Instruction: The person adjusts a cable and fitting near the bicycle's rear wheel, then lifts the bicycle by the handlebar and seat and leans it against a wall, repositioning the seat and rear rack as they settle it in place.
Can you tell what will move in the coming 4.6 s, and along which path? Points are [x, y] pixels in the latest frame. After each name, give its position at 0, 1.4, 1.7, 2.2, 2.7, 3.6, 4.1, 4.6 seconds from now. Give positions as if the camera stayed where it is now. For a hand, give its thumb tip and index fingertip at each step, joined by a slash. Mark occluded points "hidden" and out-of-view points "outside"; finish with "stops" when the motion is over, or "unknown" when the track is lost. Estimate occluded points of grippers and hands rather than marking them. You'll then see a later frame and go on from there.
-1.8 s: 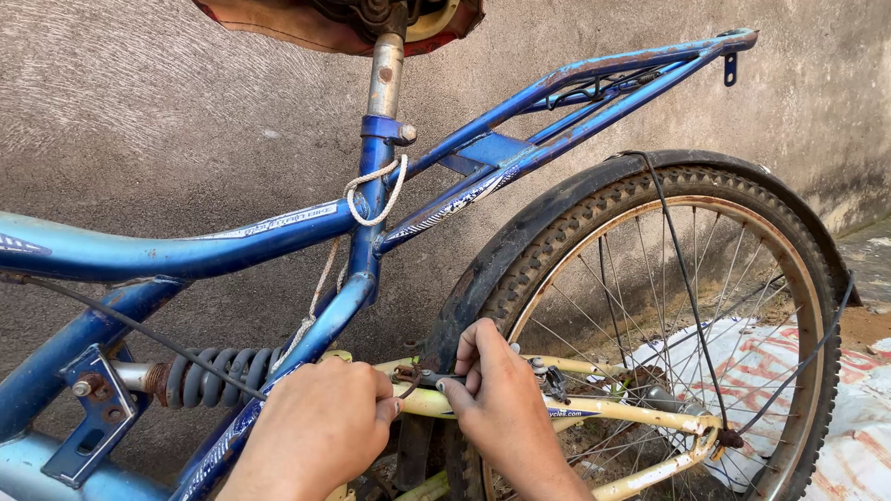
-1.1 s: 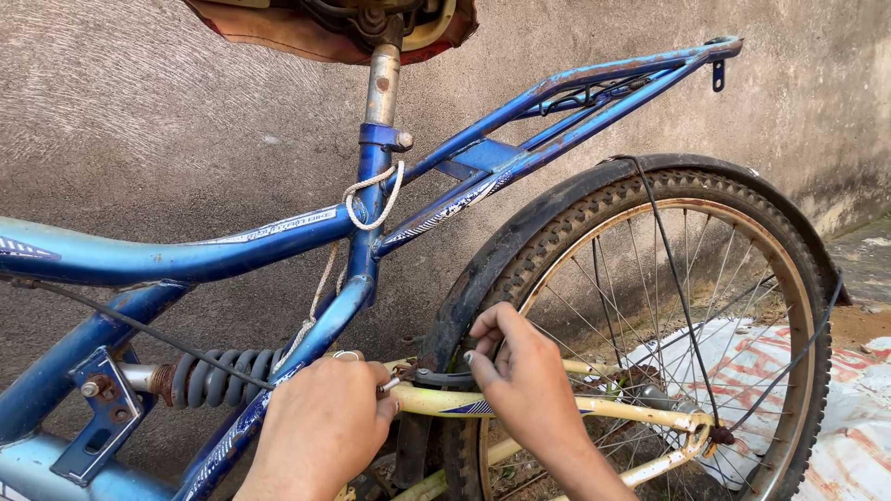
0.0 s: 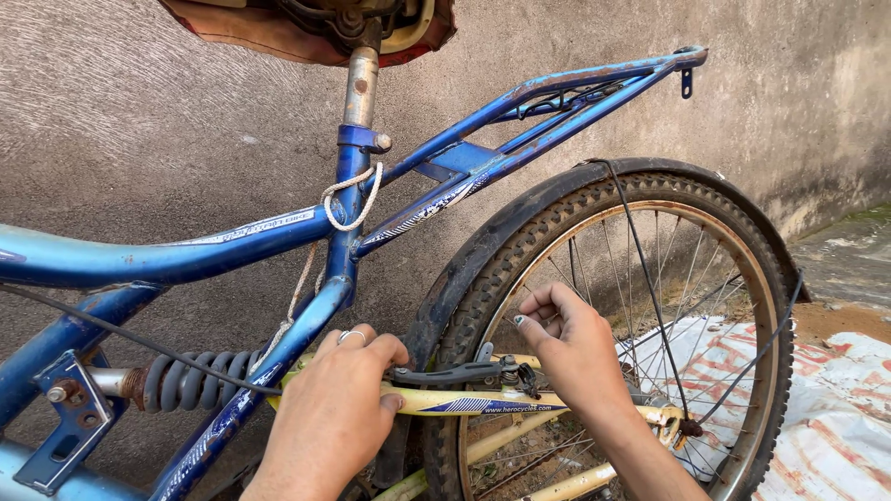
black brake cable: [167, 352] [196, 355] stops
dark metal brake arm: [443, 377] [470, 366] stops
left hand: [397, 404]/[401, 362] [463, 427]/[472, 375] [462, 428]/[471, 375] [463, 432]/[472, 380] [461, 435]/[470, 381] stops
right hand: [524, 327]/[527, 315] [534, 400]/[520, 364] [560, 390]/[523, 354] [530, 374]/[522, 357] [532, 351]/[531, 379] [528, 362]/[528, 379] [530, 379]/[521, 352] [529, 382]/[517, 351]

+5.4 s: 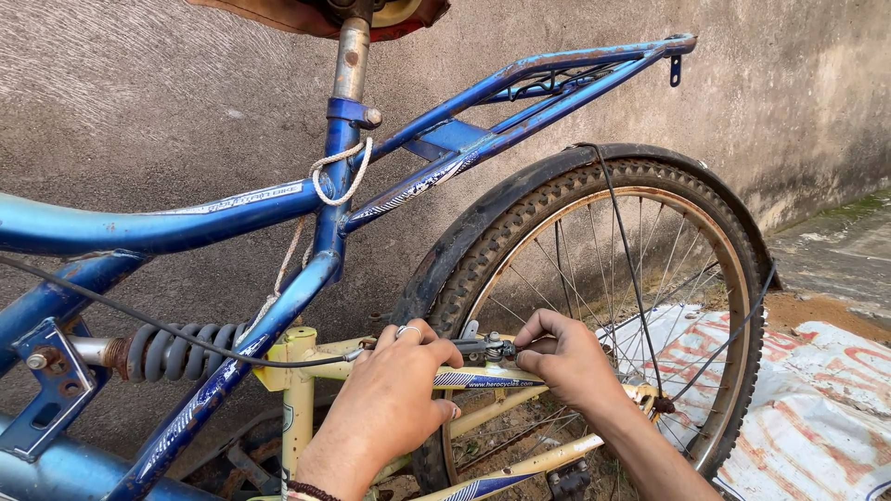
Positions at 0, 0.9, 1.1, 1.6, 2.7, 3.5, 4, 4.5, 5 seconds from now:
left hand: [452, 422]/[457, 367] [456, 422]/[455, 371] [458, 421]/[457, 371] [459, 426]/[455, 372] [457, 424]/[455, 370] [460, 427]/[461, 365] [460, 424]/[464, 367] [456, 432]/[457, 368] [450, 412]/[448, 349]
right hand: [520, 359]/[521, 348] [521, 356]/[521, 345] [521, 362]/[518, 344] [521, 358]/[525, 347] [510, 361]/[514, 351] [513, 363]/[516, 348] [510, 353]/[513, 348] [504, 366]/[507, 328] [510, 377]/[512, 311]

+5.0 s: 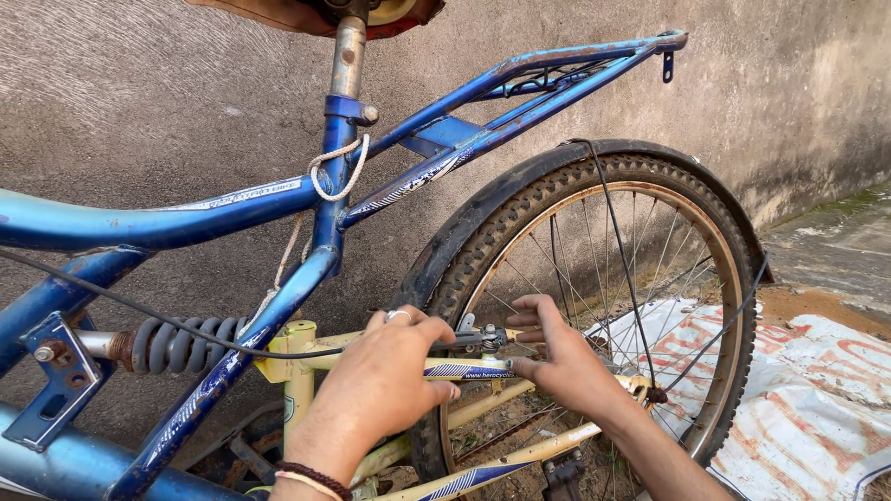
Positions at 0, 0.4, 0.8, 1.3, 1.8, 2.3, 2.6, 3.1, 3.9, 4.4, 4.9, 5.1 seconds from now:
black brake cable: [174, 323] [169, 315] [171, 312] [157, 305] [153, 306] [145, 309] [154, 310] [144, 331] [131, 334] [137, 337] stops
dark metal brake arm: [458, 341] [439, 342] [433, 342] [430, 333] [428, 337] [423, 339] [424, 341] [415, 339] [425, 339] [403, 334] [400, 336] [397, 338]
left hand: [454, 398]/[452, 338] [431, 367]/[423, 323] [409, 370]/[405, 326] [358, 364]/[366, 332] [345, 348]/[368, 332] [348, 355]/[370, 321] [363, 352]/[366, 326] [361, 351]/[373, 319] [350, 353]/[369, 314] [342, 354]/[360, 321] [349, 350]/[361, 326] [351, 348]/[362, 325]
right hand: [512, 367]/[514, 303] [514, 336]/[524, 292] [510, 331]/[520, 291] [479, 352]/[475, 322] [467, 355]/[466, 330] [461, 354]/[461, 331] [457, 351]/[457, 329] [423, 349]/[424, 329] [405, 346]/[421, 330] [401, 333]/[415, 306] [401, 339]/[416, 315] [400, 343]/[412, 314]

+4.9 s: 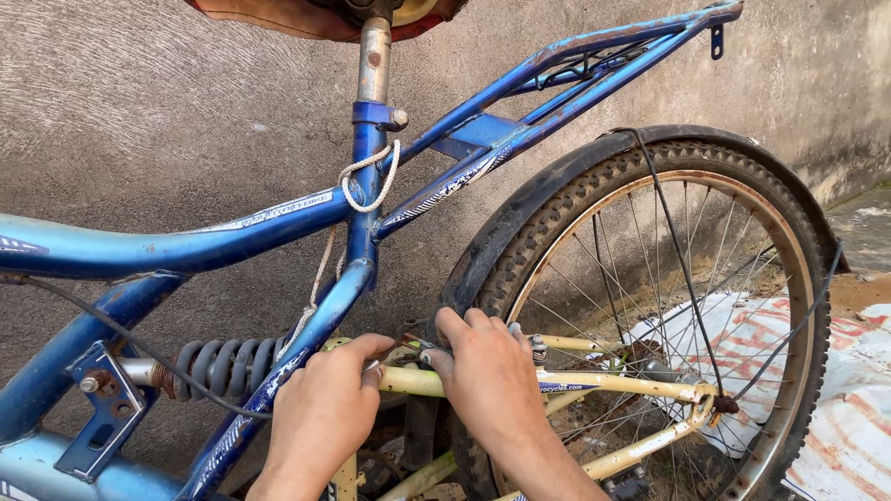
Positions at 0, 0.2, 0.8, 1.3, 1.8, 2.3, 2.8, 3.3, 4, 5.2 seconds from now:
black brake cable: [167, 366] [166, 366] [164, 352] [172, 349] [175, 350] [171, 355] [175, 342] [178, 344] [179, 351] [204, 339]
dark metal brake arm: [429, 355] [426, 356] [424, 352] [425, 349] [431, 350] [430, 350] [428, 353] [441, 360] [467, 366] [469, 349]
left hand: [377, 371]/[388, 345] [378, 369]/[389, 344] [382, 368]/[394, 346] [390, 363]/[395, 345] [388, 364]/[394, 344] [382, 364]/[393, 345] [388, 378]/[399, 365] [386, 372]/[399, 347] [420, 394]/[429, 354] [426, 492]/[443, 460]
right hand: [430, 358]/[444, 332] [429, 362]/[440, 331] [424, 362]/[436, 335] [429, 359]/[429, 334] [419, 358]/[426, 336] [420, 360]/[419, 336] [426, 359]/[421, 341] [439, 369]/[429, 335] [512, 348]/[498, 341] [527, 485]/[522, 478]

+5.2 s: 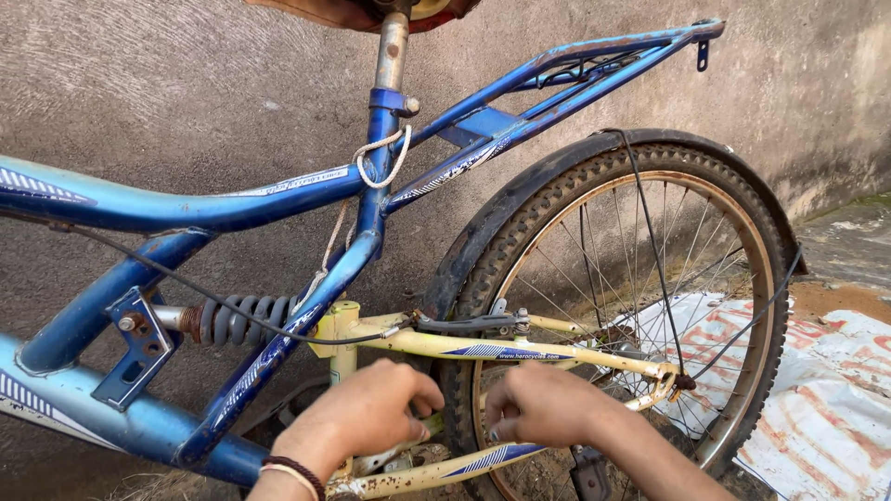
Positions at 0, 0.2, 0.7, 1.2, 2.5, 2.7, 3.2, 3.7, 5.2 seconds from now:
black brake cable: [216, 298] [216, 298] [216, 298] [216, 298] [243, 317] [240, 314] [234, 313] [241, 317] [147, 287]
left hand: [418, 434]/[434, 410] [417, 462]/[431, 435] [425, 448]/[433, 449] [427, 443]/[432, 448] [249, 289]/[243, 273] [244, 286]/[230, 264] [237, 285]/[239, 268] [251, 286]/[253, 270] [323, 307]/[307, 263]
right hand: [506, 436]/[502, 431] [518, 454]/[504, 441] [528, 446]/[518, 428] [523, 444]/[520, 428] [404, 332]/[395, 306] [417, 333]/[403, 306] [413, 344]/[389, 323] [412, 354]/[390, 327] [480, 300]/[466, 273]

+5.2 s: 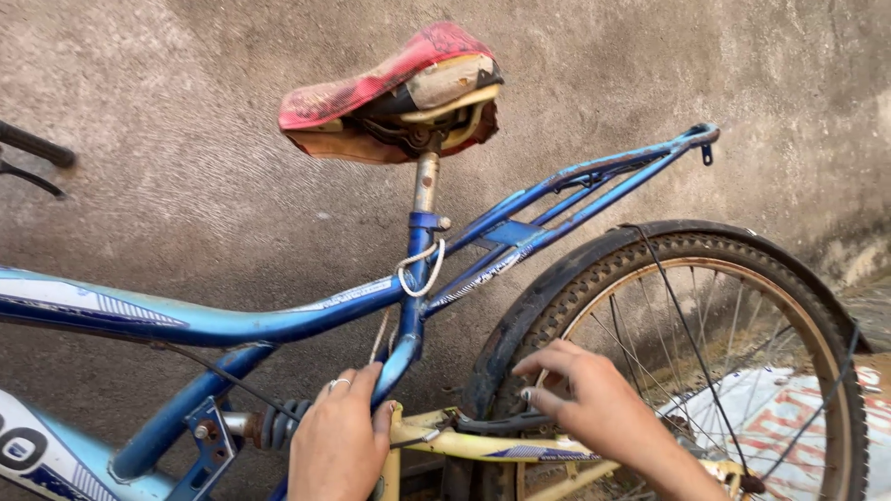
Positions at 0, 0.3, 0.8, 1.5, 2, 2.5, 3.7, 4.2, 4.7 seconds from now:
blue and yellow bicycle: [414, 302] [414, 302] [414, 302] [423, 272] [409, 273] [407, 283] [401, 269] [402, 221] outside
black brake cable: [251, 390] [251, 390] [240, 364] [227, 332] [214, 336] [194, 338] [198, 324] hidden hidden
left hand: [387, 405]/[373, 362] [398, 415]/[370, 352] [394, 333]/[361, 288] [365, 279]/[323, 297] [361, 281]/[319, 296] [358, 288]/[323, 311] [372, 241]/[341, 269] [368, 266]/[330, 298] [313, 88]/[331, 140]
right hand: [534, 398]/[519, 370] [554, 389]/[545, 370] [558, 364]/[550, 354] [545, 368]/[536, 361] [464, 297]/[458, 279] [457, 190]/[441, 135] [473, 202]/[488, 166] [487, 113]/[509, 102] outside

